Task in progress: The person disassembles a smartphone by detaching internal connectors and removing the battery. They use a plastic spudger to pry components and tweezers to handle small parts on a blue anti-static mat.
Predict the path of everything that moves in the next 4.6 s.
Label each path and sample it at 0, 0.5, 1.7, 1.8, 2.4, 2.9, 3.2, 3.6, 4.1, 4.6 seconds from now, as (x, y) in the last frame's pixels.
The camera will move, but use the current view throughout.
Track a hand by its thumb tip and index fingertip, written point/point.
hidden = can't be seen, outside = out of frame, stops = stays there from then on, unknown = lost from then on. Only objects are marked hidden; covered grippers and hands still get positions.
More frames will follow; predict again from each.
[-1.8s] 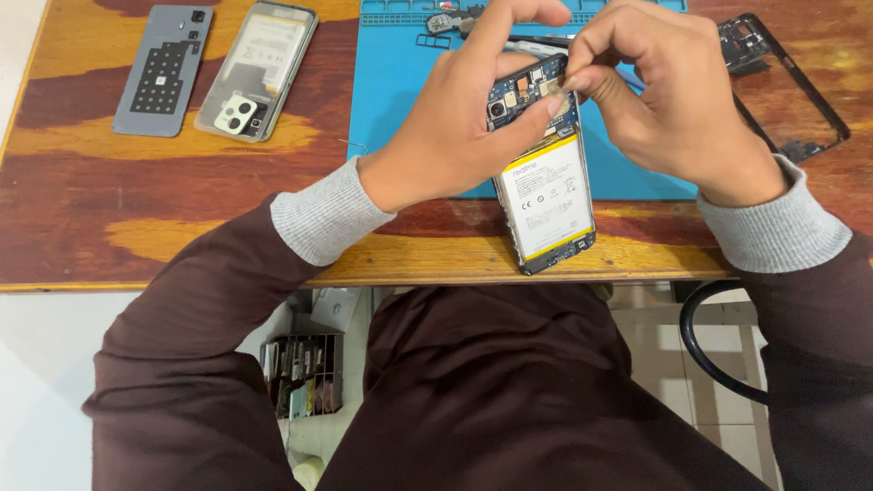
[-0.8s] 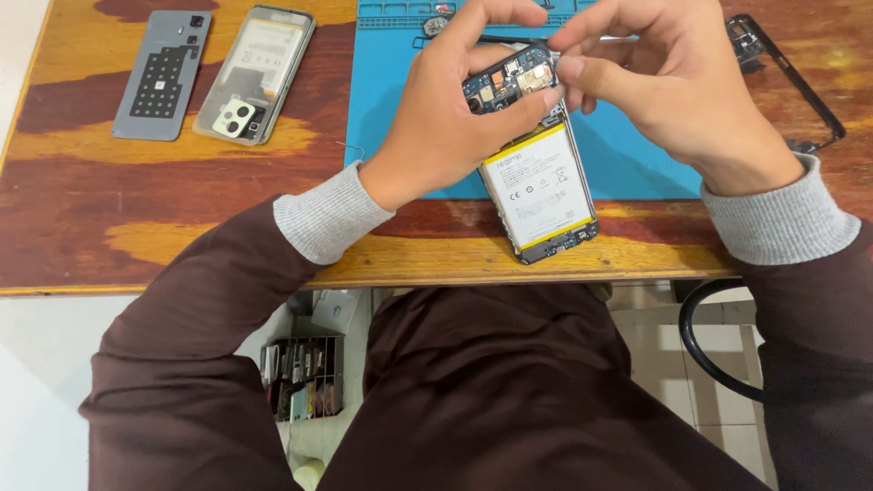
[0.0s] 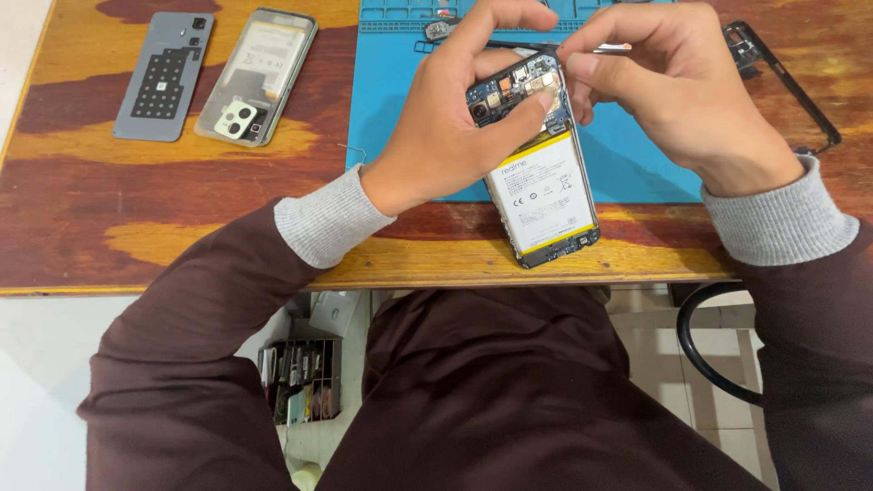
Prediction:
left hand: (551, 98)/(541, 29) (551, 101)/(546, 14) (558, 105)/(559, 33) (561, 103)/(564, 44) (563, 107)/(568, 64) (560, 111)/(572, 57) (562, 106)/(571, 59) (561, 104)/(575, 54) (557, 100)/(570, 51) (555, 93)/(562, 61)
right hand: (576, 68)/(565, 70) (572, 78)/(565, 70) (585, 85)/(583, 78) (584, 86)/(581, 79) (587, 87)/(587, 85) (587, 85)/(586, 78) (586, 85)/(585, 78) stops

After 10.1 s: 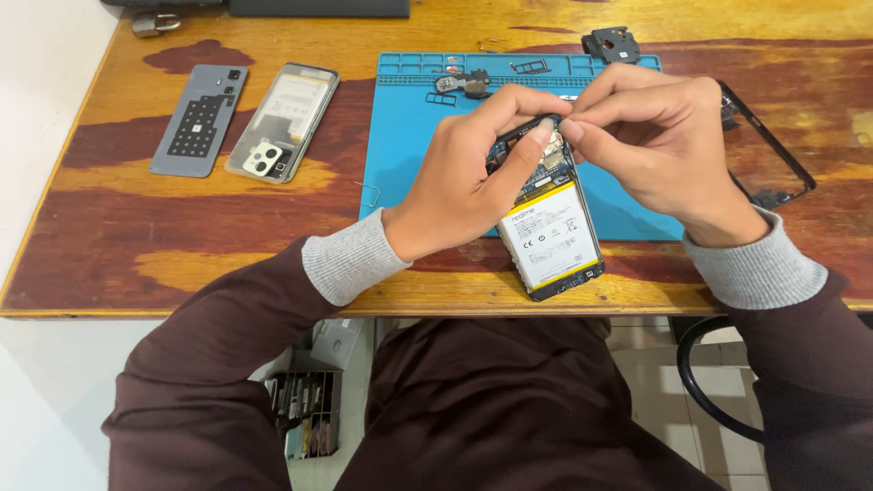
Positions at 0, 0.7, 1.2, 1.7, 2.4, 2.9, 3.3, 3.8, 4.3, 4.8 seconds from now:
opened smartphone with white battery: (543, 210) (542, 212) (541, 210) (541, 208) (537, 200) (527, 220) (524, 224) (517, 221) (520, 211) (518, 210)
black cleaning brush: hidden hidden hidden hidden hidden hidden (543, 119) (543, 119) (555, 121) (518, 193)
silver precision screwdriver: hidden hidden hidden hidden (543, 102) (543, 102) (543, 102) (556, 147) (539, 193) (539, 193)
left hand: (545, 135)/(559, 106) (548, 134)/(554, 112) (545, 132)/(550, 114) (538, 125)/(546, 110) (531, 136)/(525, 100) (513, 210)/(494, 146) (505, 216)/(468, 167) (455, 258)/(468, 170) (443, 245)/(456, 166) (437, 241)/(444, 163)
right hand: (569, 129)/(567, 133) (567, 131)/(567, 131) (567, 126)/(562, 126) (565, 131)/(557, 121) (555, 139)/(557, 131) (524, 161)/(523, 153) (519, 277)/(518, 170) (541, 179)/(531, 142) (577, 115)/(576, 102) (539, 164)/(534, 157)

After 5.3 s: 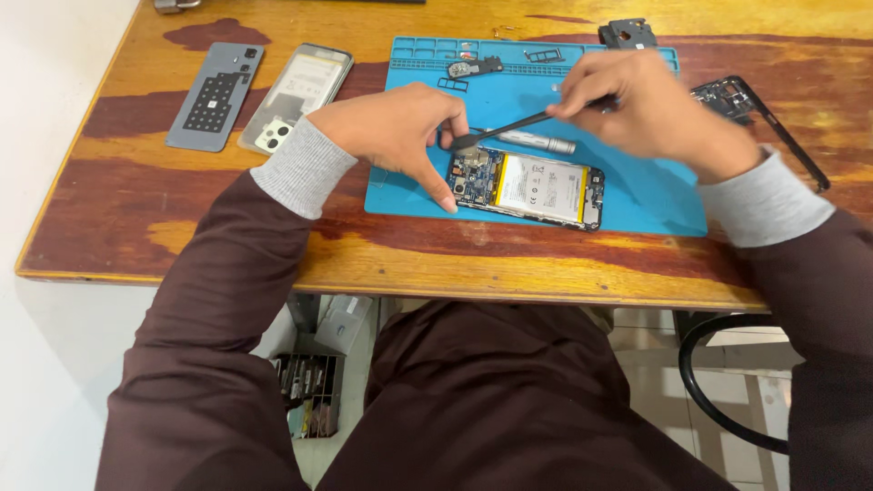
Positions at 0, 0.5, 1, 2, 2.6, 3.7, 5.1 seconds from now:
opened smartphone with white battery: (527, 188) (525, 186) (514, 181) (513, 180) (516, 181) (511, 176) (505, 180)
black cleaning brush: (529, 120) (560, 75) (633, 137) (645, 88) (618, 125) (607, 116) hidden
flat metal spudger: (622, 83) (622, 83) (622, 83) (622, 83) (622, 83) (622, 83) (538, 133)
left hand: (444, 212)/(451, 140) (460, 215)/(458, 145) (455, 211)/(449, 144) (493, 222)/(499, 109) (497, 229)/(514, 136) (464, 212)/(470, 140) (433, 217)/(442, 134)
right hand: (566, 123)/(556, 114) (593, 94)/(584, 71) (657, 137)/(647, 122) (670, 83)/(661, 76) (605, 137)/(594, 127) (593, 116)/(591, 92) (550, 139)/(542, 122)

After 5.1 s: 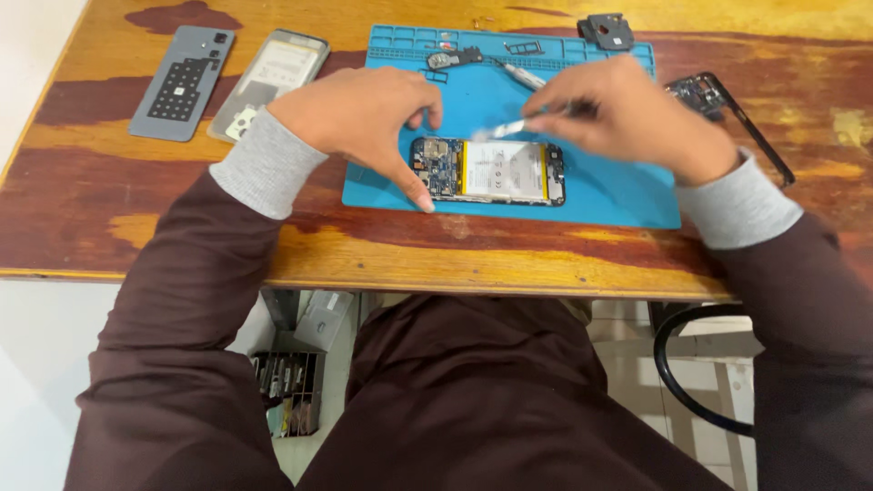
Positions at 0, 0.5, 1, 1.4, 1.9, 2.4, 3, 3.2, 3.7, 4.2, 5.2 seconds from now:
flat metal spudger: (525, 124) (510, 125) (530, 91) (451, 70) (416, 72) (415, 78) (420, 91) (423, 86) (500, 144) (572, 88) (543, 102)
left hand: (417, 211)/(426, 124) (466, 156)/(460, 133) (515, 119)/(516, 103) (467, 78)/(461, 77) (438, 81)/(428, 94) (438, 85)/(429, 102) (437, 98)/(432, 116) (441, 95)/(434, 109) (511, 139)/(495, 128) (494, 213)/(494, 139) (472, 221)/(475, 152)
right hand: (536, 130)/(528, 113) (524, 139)/(509, 119) (552, 62)/(565, 40) (546, 60)/(556, 60) (533, 94)/(539, 97) (530, 98)/(538, 106) (526, 103)/(535, 108) (532, 103)/(539, 109) (517, 144)/(532, 55) (583, 41)/(581, 45) (571, 46)/(557, 74)

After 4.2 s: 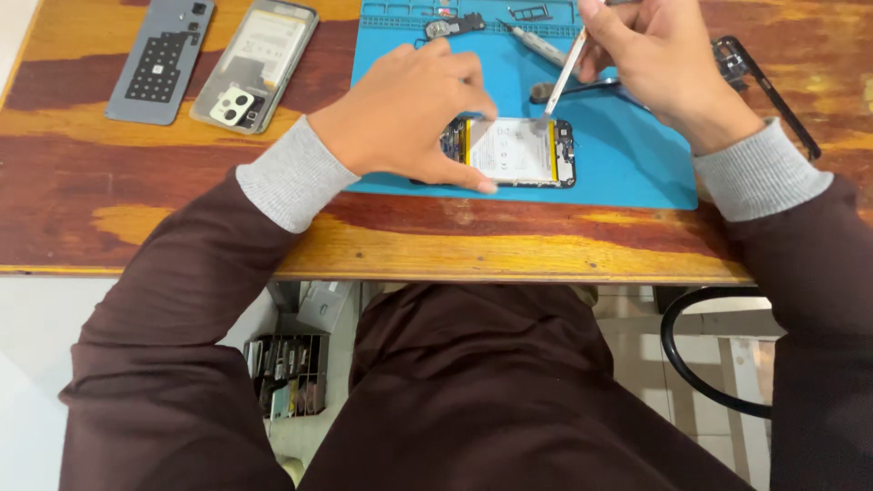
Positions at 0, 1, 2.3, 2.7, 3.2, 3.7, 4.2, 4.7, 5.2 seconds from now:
flat metal spudger: (572, 59) (540, 76) (536, 57) (563, 54) (550, 80) (554, 68) (541, 64) (536, 64) (448, 47)
left hand: (489, 196)/(487, 117) (465, 205)/(467, 131) (461, 207)/(468, 123) (458, 208)/(465, 122) (461, 208)/(468, 125) (457, 212)/(461, 128) (433, 214)/(471, 128) (432, 205)/(444, 121) (407, 201)/(418, 121)
right hand: (583, 6)/(581, 11) (570, 13)/(556, 44) (546, 19)/(540, 19) (566, 13)/(560, 25) (553, 46)/(550, 55) (562, 28)/(557, 37) (551, 34)/(544, 37) (553, 39)/(550, 40) outside/(443, 6)

